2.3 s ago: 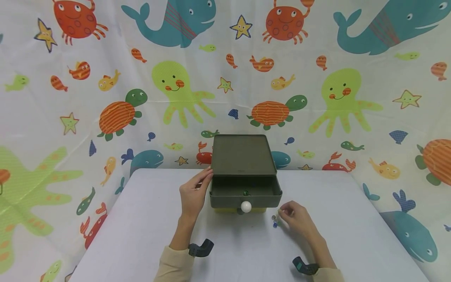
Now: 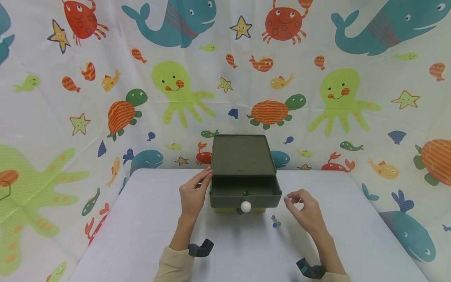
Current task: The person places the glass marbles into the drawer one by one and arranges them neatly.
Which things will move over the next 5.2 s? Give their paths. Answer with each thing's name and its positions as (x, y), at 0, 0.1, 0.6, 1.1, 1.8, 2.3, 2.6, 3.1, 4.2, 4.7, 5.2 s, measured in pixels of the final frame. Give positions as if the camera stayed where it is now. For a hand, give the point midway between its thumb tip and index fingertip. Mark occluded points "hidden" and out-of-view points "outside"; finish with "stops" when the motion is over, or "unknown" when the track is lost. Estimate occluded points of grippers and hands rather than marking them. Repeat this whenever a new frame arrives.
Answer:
yellow glass marble: (286, 199) (287, 198) (288, 194) (288, 189) (279, 184) (268, 186) (263, 186) (259, 186) (252, 192) stops
right hand: (284, 200) (284, 199) (286, 194) (286, 189) (278, 186) (267, 188) (261, 189) (257, 191) (259, 189) (266, 189) (274, 189)

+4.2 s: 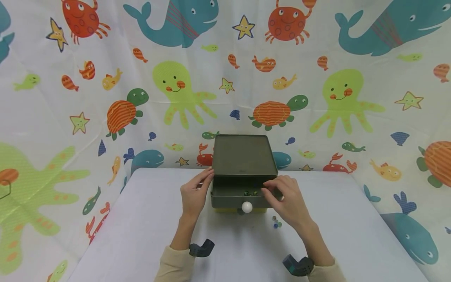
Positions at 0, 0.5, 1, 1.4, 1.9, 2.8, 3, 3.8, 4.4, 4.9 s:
right hand: (261, 190) (267, 190) (275, 190) (282, 190) (285, 191) (285, 197) (284, 199) (282, 207) (281, 215) (280, 220)

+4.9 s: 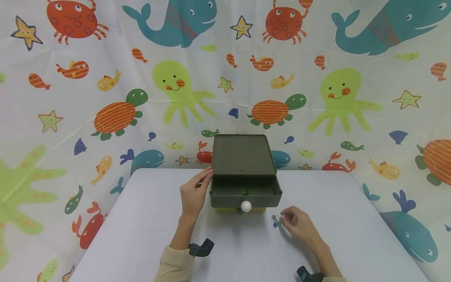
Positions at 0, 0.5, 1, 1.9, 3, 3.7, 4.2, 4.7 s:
green glass marble: (279, 224) (279, 224) (280, 223) (279, 223) (280, 220) (281, 213) (273, 204) (273, 202)
left hand: (208, 173) (207, 173) (208, 173) (207, 173) (208, 173) (210, 171) (208, 165) (207, 164)
right hand: (278, 219) (277, 223) (277, 225) (277, 225) (277, 220) (277, 213) (272, 206) (272, 205)

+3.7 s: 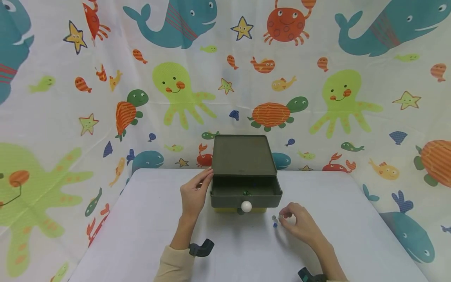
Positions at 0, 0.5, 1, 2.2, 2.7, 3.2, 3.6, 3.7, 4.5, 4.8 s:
green glass marble: (280, 218) (274, 209) (274, 208) (273, 206) (272, 202) (270, 196) (268, 191) (266, 191) (254, 178) (251, 174)
left hand: (208, 173) (206, 167) (206, 166) stops
right hand: (277, 218) (272, 211) (272, 209) (271, 209) (271, 206) (269, 200) (266, 195) (266, 194) (256, 183) (253, 180)

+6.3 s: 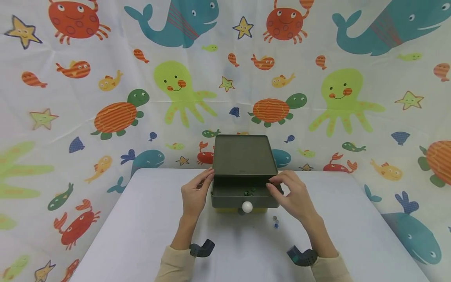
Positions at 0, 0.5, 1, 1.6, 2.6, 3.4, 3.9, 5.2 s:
right hand: (266, 186) (272, 186) (277, 186) (281, 191) (283, 198) (281, 203) (278, 209) (273, 215)

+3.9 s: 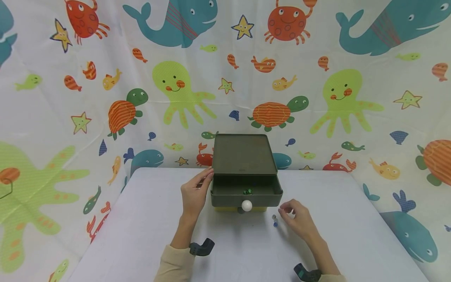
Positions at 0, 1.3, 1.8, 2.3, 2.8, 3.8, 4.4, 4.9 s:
clear brownish glass marble: (274, 217) (274, 217) (274, 216) (274, 217) (275, 217) (281, 209) (284, 207) (286, 205)
right hand: (277, 211) (272, 217) (271, 218) (271, 219) (272, 217) (278, 209) (280, 206) (282, 205)

